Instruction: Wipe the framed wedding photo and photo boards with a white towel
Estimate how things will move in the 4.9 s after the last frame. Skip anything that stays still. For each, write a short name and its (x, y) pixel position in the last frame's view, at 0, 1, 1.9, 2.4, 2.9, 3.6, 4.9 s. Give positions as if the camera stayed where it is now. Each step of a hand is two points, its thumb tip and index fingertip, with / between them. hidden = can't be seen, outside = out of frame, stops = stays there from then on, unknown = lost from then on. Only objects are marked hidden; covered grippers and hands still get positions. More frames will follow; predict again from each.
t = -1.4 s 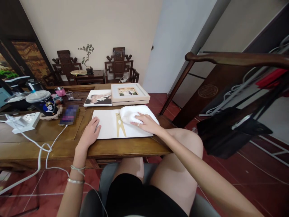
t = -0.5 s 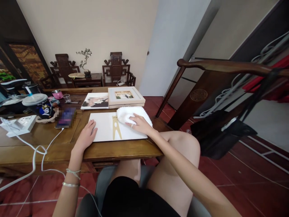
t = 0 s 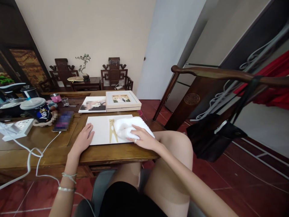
white towel: (131, 128) (132, 126) (129, 119) (132, 129) (132, 122) stops
right hand: (127, 139)/(131, 142) (128, 134)/(132, 137) (125, 125)/(128, 128) (127, 139)/(127, 142) (128, 130)/(129, 133) (129, 131)/(124, 129) (135, 132)/(130, 133)

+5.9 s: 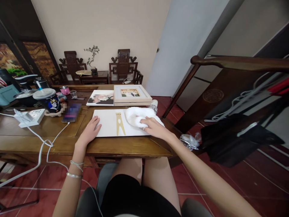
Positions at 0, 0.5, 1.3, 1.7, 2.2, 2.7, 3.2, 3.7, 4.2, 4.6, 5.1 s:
white towel: (142, 118) (141, 120) (143, 126) (138, 115) (142, 128) (137, 113) (143, 130) (136, 112) (143, 130) (137, 113) (142, 126)
right hand: (146, 128)/(139, 127) (145, 130)/(138, 130) (145, 137)/(136, 137) (137, 124)/(132, 124) (145, 142)/(135, 141) (136, 122)/(130, 122) (145, 144)/(135, 143) (135, 121)/(129, 120) (146, 145)/(137, 146) (136, 122)/(131, 122) (142, 140)/(134, 140)

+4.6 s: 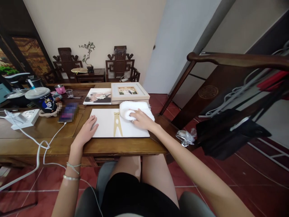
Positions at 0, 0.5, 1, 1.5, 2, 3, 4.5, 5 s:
white towel: (135, 111) (140, 124) (138, 112) (139, 114) (142, 126) (139, 121) (137, 118) (138, 124)
right hand: (135, 120)/(129, 120) (141, 138)/(133, 138) (137, 123)/(131, 122) (140, 124)/(132, 123) (146, 140)/(136, 141) (141, 132)/(132, 132) (139, 129)/(131, 129) (142, 138)/(133, 139)

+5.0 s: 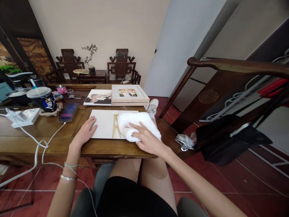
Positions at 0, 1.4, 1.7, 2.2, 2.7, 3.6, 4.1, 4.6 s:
white towel: (137, 126) (137, 123) (139, 129) (136, 112) (137, 128) (138, 130) (134, 110) (137, 125)
right hand: (140, 141)/(131, 141) (136, 135)/(129, 135) (141, 145)/(132, 145) (133, 120)/(127, 119) (137, 142)/(131, 143) (138, 143)/(136, 147) (128, 117)/(126, 117) (135, 138)/(129, 137)

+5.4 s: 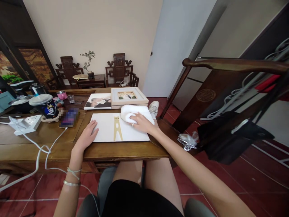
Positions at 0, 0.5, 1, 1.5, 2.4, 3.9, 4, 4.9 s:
white towel: (136, 115) (140, 129) (137, 118) (137, 127) (118, 125) (117, 121) (117, 118) (106, 112)
left hand: (98, 129)/(98, 123) (99, 129)/(99, 123) (98, 129)/(99, 123) (99, 129)/(99, 123) (98, 128)/(99, 123) (96, 126)/(98, 122) (95, 122)/(97, 119) (100, 128)/(100, 122)
right hand: (131, 123)/(128, 122) (139, 142)/(133, 143) (133, 126)/(129, 126) (132, 136)/(129, 139) (113, 138)/(107, 136) (112, 129)/(109, 128) (109, 126)/(106, 125) (97, 114)/(97, 114)

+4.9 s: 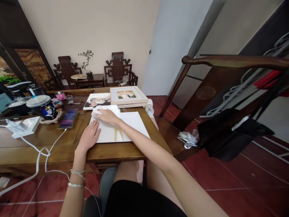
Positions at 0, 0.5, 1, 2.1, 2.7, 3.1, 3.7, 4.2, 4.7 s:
white towel: (106, 113) (133, 112) (140, 130) (141, 130) (125, 117) (123, 135) (121, 113) (115, 126) (117, 120)
right hand: (97, 115)/(97, 114) (126, 114)/(125, 115) (137, 141)/(137, 143) (134, 143)/(136, 144) (112, 125)/(111, 122) (119, 156)/(116, 154) (110, 115)/(111, 116) (109, 141)/(105, 140) (109, 131)/(108, 129)

